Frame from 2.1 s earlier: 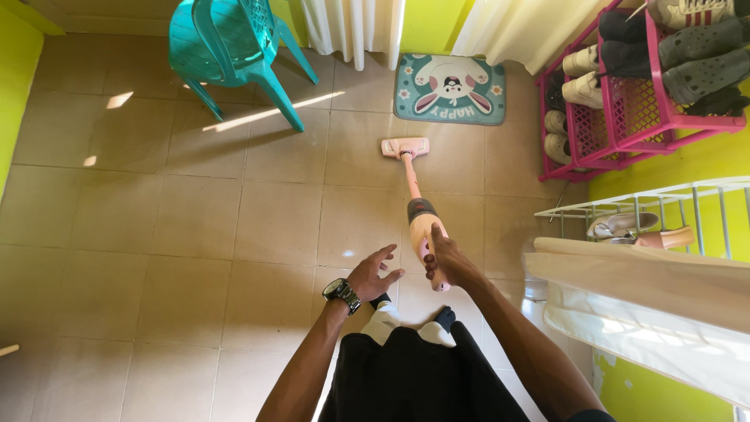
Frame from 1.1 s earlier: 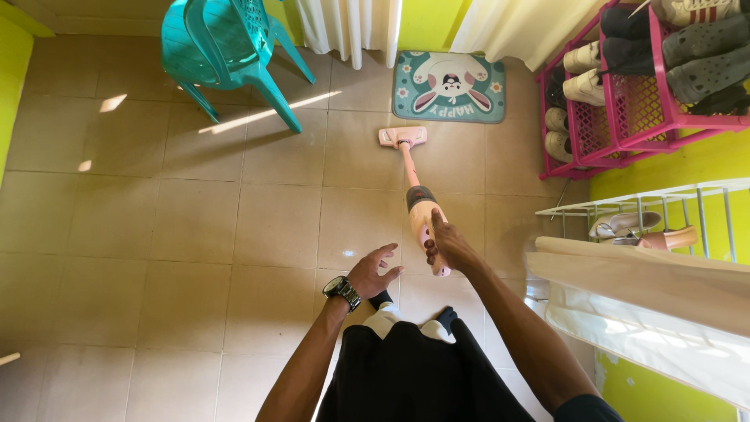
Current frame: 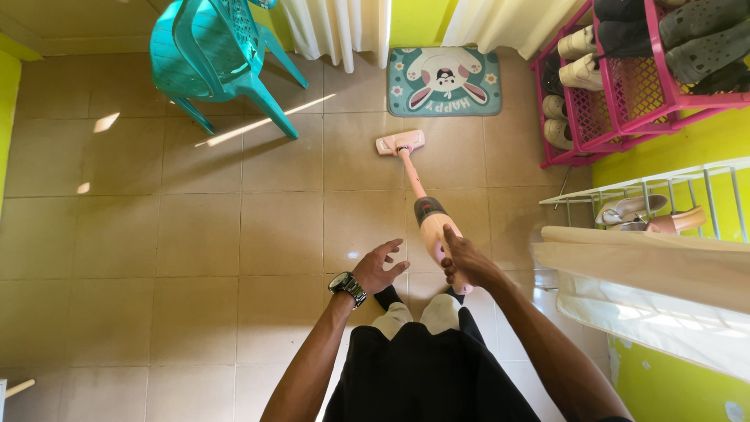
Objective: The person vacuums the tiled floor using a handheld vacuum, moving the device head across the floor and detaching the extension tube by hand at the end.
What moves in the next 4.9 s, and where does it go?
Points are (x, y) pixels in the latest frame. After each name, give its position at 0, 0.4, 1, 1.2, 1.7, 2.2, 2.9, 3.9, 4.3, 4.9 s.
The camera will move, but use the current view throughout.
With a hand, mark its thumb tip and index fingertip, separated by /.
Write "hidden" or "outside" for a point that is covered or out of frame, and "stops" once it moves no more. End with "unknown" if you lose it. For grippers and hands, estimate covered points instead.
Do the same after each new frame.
pink stick vacuum cleaner: (429, 211) (444, 214) (463, 201) (480, 203) (498, 206) (471, 204) (449, 192) (439, 211) (421, 197) (395, 184)
left hand: (409, 266)/(399, 240) (413, 268)/(405, 242) (472, 256)/(462, 229) (513, 275)/(498, 224) (562, 279)/(512, 213) (529, 274)/(476, 221) (499, 261)/(456, 208) (471, 268)/(439, 232) (432, 265)/(407, 237) (410, 270)/(385, 244)
right hand: (447, 225)/(442, 249) (463, 228)/(460, 253) (477, 216)/(474, 241) (494, 220)/(493, 245) (513, 224)/(512, 240) (484, 215)/(488, 238) (463, 204)/(465, 225) (465, 219)/(469, 241) (445, 204)/(448, 226) (412, 195)/(417, 213)

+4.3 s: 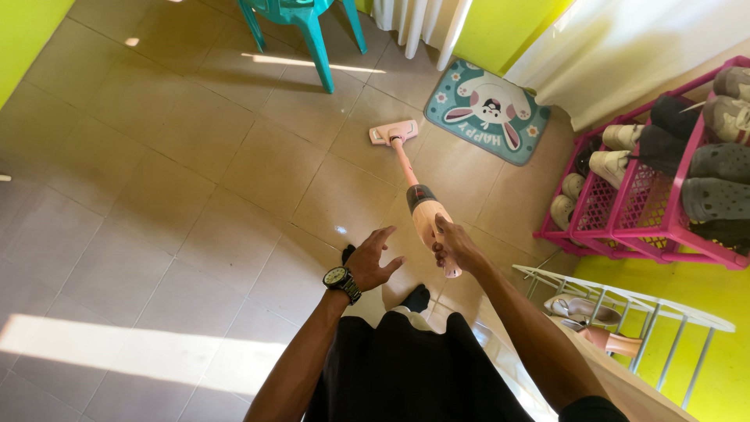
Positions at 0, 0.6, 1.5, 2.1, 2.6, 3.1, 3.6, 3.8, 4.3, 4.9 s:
pink stick vacuum cleaner: (422, 199) (404, 178) (409, 212) (403, 207) (388, 183) (366, 186) (348, 182) (345, 168) (332, 119) (352, 82)
left hand: (402, 262)/(392, 227) (381, 257)/(370, 225) (366, 261)/(354, 228) (355, 261)/(342, 231) (340, 251)/(328, 221) (347, 253)/(332, 219) (353, 242)/(344, 207) (348, 228)/(340, 193) (337, 181)/(328, 139) (350, 147)/(349, 113)
right hand: (440, 214)/(434, 236) (415, 194)/(412, 213) (436, 231)/(434, 255) (431, 221)/(435, 244) (412, 198)/(413, 219) (375, 200)/(368, 221) (364, 192)/(352, 212) (362, 180)/(350, 199) (354, 137)/(340, 157) (372, 108)/(356, 127)

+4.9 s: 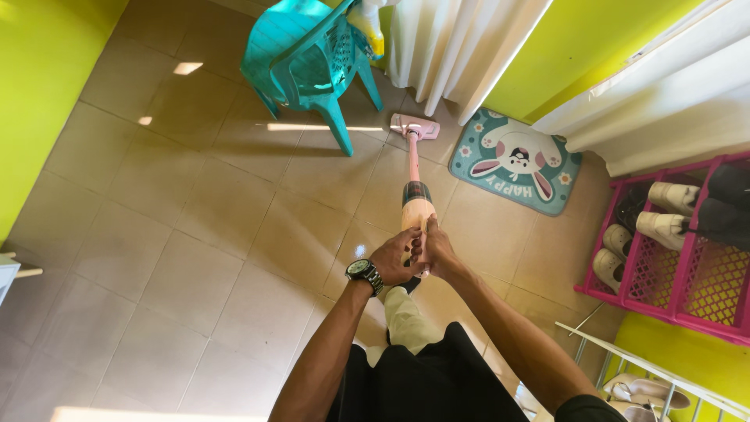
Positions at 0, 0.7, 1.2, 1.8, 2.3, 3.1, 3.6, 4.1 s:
pink stick vacuum cleaner: (416, 196) (430, 182) (433, 157) (431, 119) (427, 105) (427, 143) (430, 168) (444, 156)
left hand: (426, 271)/(418, 230) (443, 251)/(429, 208) (445, 217)/(434, 182) (431, 174)/(428, 144) (423, 159)/(422, 129) (423, 209)/(428, 167) (420, 237)/(433, 189) (433, 224)/(447, 180)
right hand: (434, 215)/(417, 234) (438, 198)/(428, 215) (442, 174)/(432, 190) (440, 139)/(428, 156) (434, 128)/(421, 144) (436, 166)/(424, 183) (439, 190)/(423, 205) (454, 179)/(436, 194)

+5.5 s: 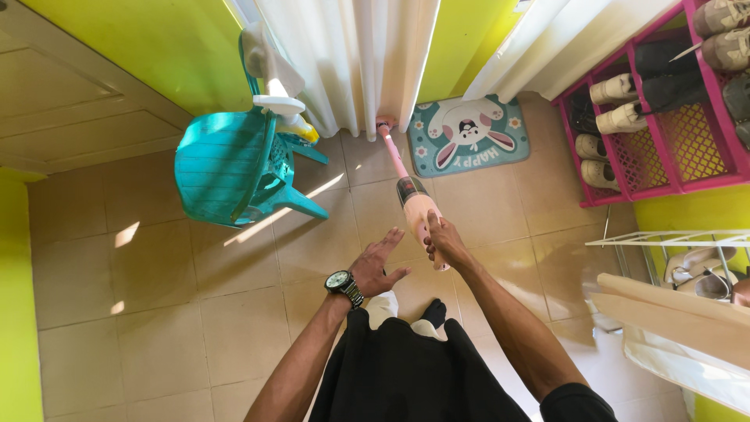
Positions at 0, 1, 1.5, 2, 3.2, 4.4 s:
pink stick vacuum cleaner: (411, 192) (421, 262) (425, 270) (419, 242) (419, 257) (423, 278)
left hand: (408, 272)/(399, 231) (416, 327)/(406, 282) (413, 333)/(401, 287) (405, 320)/(390, 276) (406, 325)/(393, 288) (400, 349)/(390, 315)
right hand: (431, 210)/(428, 226) (445, 280)/(439, 294) (451, 285)/(443, 301) (444, 256)/(433, 271) (438, 276)/(430, 292) (443, 298)/(436, 311)

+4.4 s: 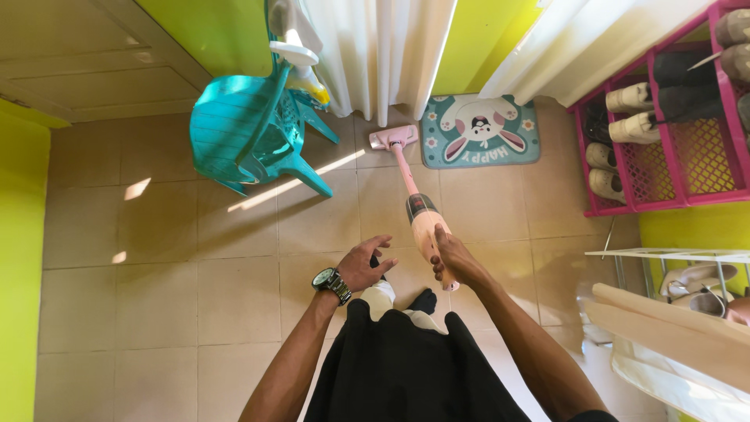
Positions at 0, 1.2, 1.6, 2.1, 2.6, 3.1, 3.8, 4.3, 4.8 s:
pink stick vacuum cleaner: (421, 207) (405, 197) (408, 213) (418, 218) (404, 202) (376, 166) (346, 168) (348, 203) (358, 240)
left hand: (396, 264)/(388, 237) (376, 260)/(367, 237) (375, 264)/(368, 242) (373, 268)/(366, 245) (365, 265)/(358, 242) (334, 248)/(328, 227) (303, 238)/(304, 217) (330, 269)/(329, 241) (368, 328)/(365, 262)
right hand: (439, 224)/(431, 242) (418, 214)/(411, 232) (423, 229)/(418, 248) (438, 229)/(436, 252) (417, 212)/(414, 232) (387, 170)/(384, 192) (348, 180)/(348, 201) (352, 220)/(349, 239) (378, 256)/(367, 280)

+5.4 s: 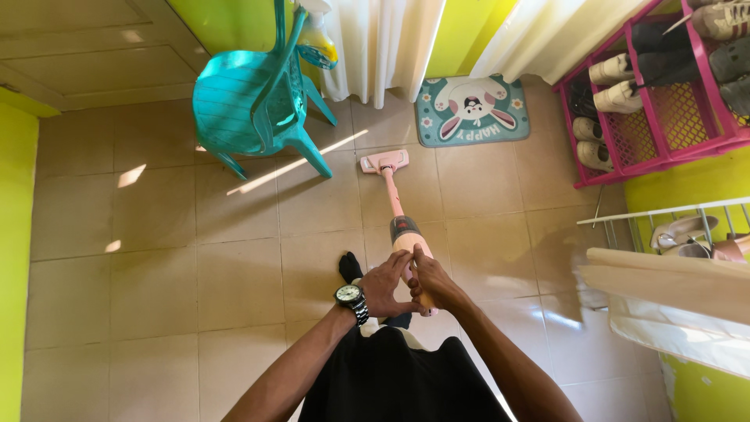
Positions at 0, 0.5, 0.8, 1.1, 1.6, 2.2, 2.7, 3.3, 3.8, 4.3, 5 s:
pink stick vacuum cleaner: (404, 230) (403, 193) (400, 181) (400, 184) (404, 213) (407, 238) (406, 222) (409, 171) (403, 140) (409, 133) (410, 130)
left hand: (426, 315)/(412, 250) (417, 270)/(408, 215) (412, 254)/(405, 201) (413, 259)/(406, 205) (423, 292)/(412, 236) (426, 317)/(421, 261) (429, 300)/(418, 240) (425, 243)/(417, 189) (417, 208)/(414, 162) (421, 197)/(421, 151) (424, 193)/(417, 146)
right hand: (419, 244)/(411, 271) (419, 210)/(409, 233) (416, 197)/(403, 220) (416, 201)/(405, 224) (422, 229)/(412, 253) (429, 253)/(416, 275) (427, 240)/(413, 259) (425, 192)/(416, 215) (418, 162)/(409, 185) (424, 152)/(415, 179) (421, 147)/(415, 170)

